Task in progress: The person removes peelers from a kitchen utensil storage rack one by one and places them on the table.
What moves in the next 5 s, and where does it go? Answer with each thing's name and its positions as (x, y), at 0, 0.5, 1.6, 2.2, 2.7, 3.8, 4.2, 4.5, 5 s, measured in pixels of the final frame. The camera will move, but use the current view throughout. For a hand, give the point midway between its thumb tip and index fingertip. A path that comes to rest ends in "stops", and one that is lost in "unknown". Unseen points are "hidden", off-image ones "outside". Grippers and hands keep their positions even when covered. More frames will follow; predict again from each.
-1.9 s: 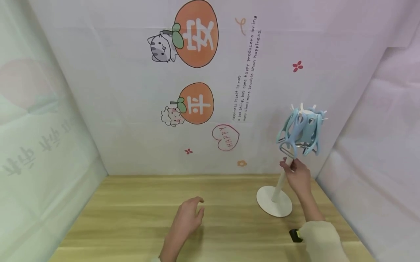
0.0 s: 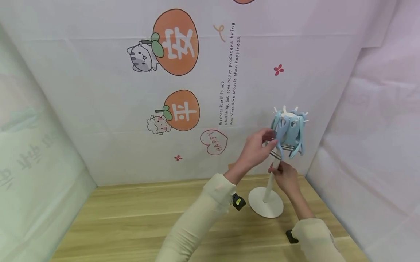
periwinkle blue Y-shaped peeler: (280, 138) (278, 139) (269, 143) (259, 160) (253, 177) (247, 208) (247, 215) (246, 219) (246, 223)
left hand: (281, 137) (283, 141) (274, 147) (265, 163) (259, 179) (252, 210) (253, 218) (251, 221) (250, 224)

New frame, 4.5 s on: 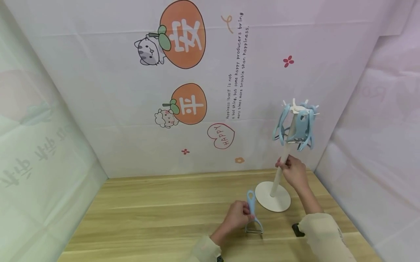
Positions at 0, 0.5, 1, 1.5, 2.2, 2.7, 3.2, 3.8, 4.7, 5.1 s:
periwinkle blue Y-shaped peeler: (253, 213) (252, 217) (250, 219) (251, 220) stops
left hand: (258, 215) (256, 218) (255, 219) (254, 219) (251, 207) (262, 194) (275, 176) (287, 159) (297, 140) (303, 133)

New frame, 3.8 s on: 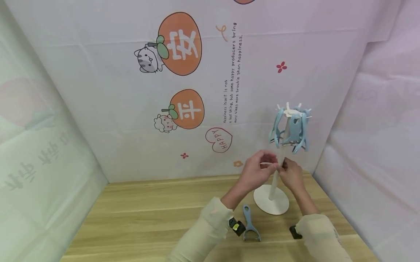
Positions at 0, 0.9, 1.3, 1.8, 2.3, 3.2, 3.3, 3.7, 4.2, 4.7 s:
light turquoise Y-shaped peeler: (295, 130) (295, 130) (295, 130) (295, 133) (295, 134) (288, 141) (287, 143) (280, 150) (272, 161) (265, 171)
left hand: (281, 161) (291, 142) (296, 136) (299, 135) (298, 136) (291, 145) (289, 147) (283, 155) (275, 165) (269, 174)

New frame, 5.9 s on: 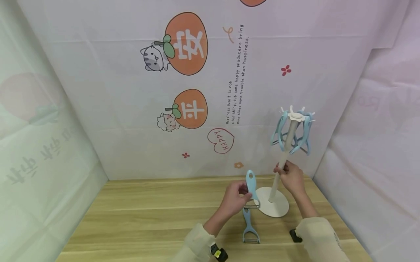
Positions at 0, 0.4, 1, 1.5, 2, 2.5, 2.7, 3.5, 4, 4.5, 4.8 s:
light turquoise Y-shaped peeler: (252, 190) (246, 198) (239, 206) (235, 216) (234, 222) stops
left hand: (257, 192) (249, 200) (242, 209) (238, 217) (236, 219) (235, 220) (235, 220) (231, 207) (230, 206) (236, 202) (245, 196)

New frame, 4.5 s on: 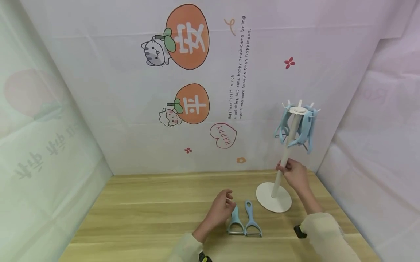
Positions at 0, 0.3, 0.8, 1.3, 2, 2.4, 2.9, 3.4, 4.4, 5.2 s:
light blue Y-shaped peeler: (304, 130) (304, 130) (304, 130) (304, 130) (300, 133) (299, 132) (298, 132) (283, 142) (255, 159) (239, 175)
left hand: (238, 198) (247, 191) (267, 171) (288, 141) (303, 135) (302, 135) (302, 136) (287, 146) (260, 164) (244, 178)

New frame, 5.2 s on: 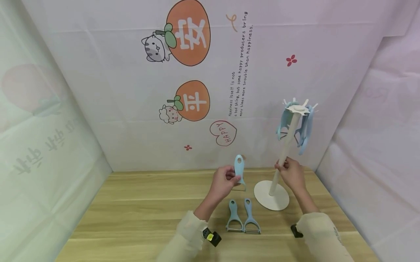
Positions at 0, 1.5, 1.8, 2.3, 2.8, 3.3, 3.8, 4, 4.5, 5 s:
light blue Y-shaped peeler: (239, 173) (218, 207) (217, 211) (216, 214) stops
left hand: (244, 176) (222, 206) (222, 210) (220, 213) (218, 212) (213, 207) (212, 202) (214, 201) (223, 195) (236, 189)

